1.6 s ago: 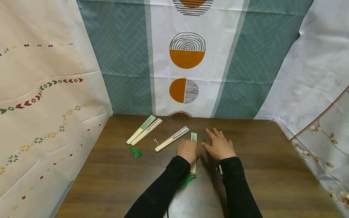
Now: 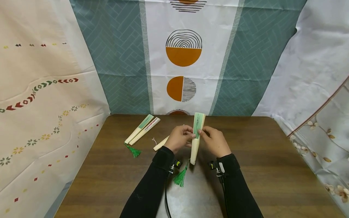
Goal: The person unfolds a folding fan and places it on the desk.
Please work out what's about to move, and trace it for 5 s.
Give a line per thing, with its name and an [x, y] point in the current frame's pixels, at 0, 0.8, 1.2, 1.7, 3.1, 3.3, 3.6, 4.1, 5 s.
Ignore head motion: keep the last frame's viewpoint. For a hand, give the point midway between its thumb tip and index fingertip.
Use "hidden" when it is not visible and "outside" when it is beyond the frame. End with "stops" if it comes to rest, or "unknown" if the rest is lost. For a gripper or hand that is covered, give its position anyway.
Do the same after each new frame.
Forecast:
green folding fan with tassel: [197, 137] [198, 134] [197, 130] [197, 123] [197, 107] [198, 104] [199, 107] [219, 115] [253, 133]
left hand: [194, 135] [191, 132] [187, 129] [182, 126] [174, 120] [174, 119] [175, 121] [195, 125] [229, 129]
right hand: [197, 130] [201, 130] [204, 128] [209, 126] [219, 121] [221, 121] [223, 122] [242, 134] [274, 150]

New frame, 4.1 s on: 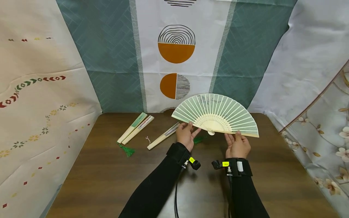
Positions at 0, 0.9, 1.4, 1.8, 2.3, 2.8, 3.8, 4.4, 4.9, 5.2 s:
green folding fan with tassel: [213, 113] [247, 130] [249, 130] [249, 129] [244, 130] stops
white folding fan with faint pink pattern: [164, 136] [164, 136] [164, 136] [164, 136] [164, 136] [164, 136] [167, 136] [171, 136] [187, 135] [186, 135]
left hand: [189, 123] [223, 127] [221, 127] [224, 125] [221, 127] [202, 120] [163, 138] [171, 136] [185, 134] [183, 133]
right hand: [236, 131] [267, 147] [271, 150] [273, 151] [280, 159] [255, 137] [180, 141] [181, 135] [185, 128] [185, 131]

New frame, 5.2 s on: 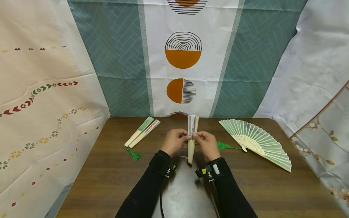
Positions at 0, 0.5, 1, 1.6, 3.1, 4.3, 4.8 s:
white folding fan with faint pink pattern: [192, 139] [192, 137] [192, 131] [194, 122] [195, 113] [222, 160] [226, 156]
left hand: [189, 137] [185, 136] [180, 131] [176, 127] [171, 125] [197, 156] [203, 153]
right hand: [191, 135] [196, 134] [202, 131] [210, 128] [221, 130] [254, 184] [256, 179]

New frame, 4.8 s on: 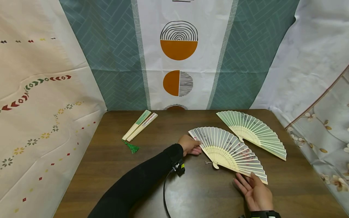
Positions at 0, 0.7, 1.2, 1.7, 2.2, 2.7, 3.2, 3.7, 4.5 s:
white folding fan with red blossoms: [142, 127] [142, 127] [142, 127] [143, 129] [148, 136] [151, 140] [178, 140] [186, 139] [186, 129]
left hand: [200, 145] [194, 145] [160, 126] [151, 130] [150, 134] [152, 138] [178, 132] [185, 132] [175, 126]
right hand: [251, 170] [250, 177] [240, 163] [186, 135] [177, 140] [177, 140] [183, 130] [186, 131] [198, 126]

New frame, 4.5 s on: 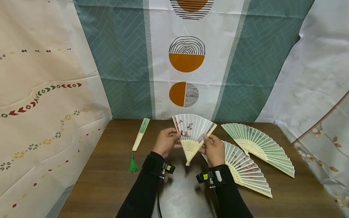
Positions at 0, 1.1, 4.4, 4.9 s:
white folding fan with red blossoms: [190, 139] [194, 116] [181, 188] [180, 187]
left hand: [179, 135] [168, 125] [149, 181] [151, 139]
right hand: [202, 136] [220, 136] unknown

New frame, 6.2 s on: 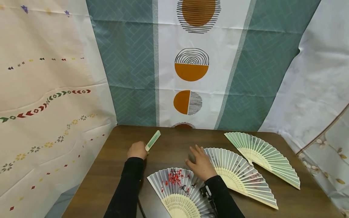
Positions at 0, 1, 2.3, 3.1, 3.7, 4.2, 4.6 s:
green folding fan with tassel: [145, 150] [192, 149] [191, 139] [192, 127] [192, 124] [192, 124] [186, 128]
left hand: [144, 151] [188, 151] [174, 139] [166, 137] [165, 138] [164, 139] [158, 143]
right hand: [187, 154] [191, 144] [203, 143] [212, 142] [215, 141] [216, 142] [208, 143]

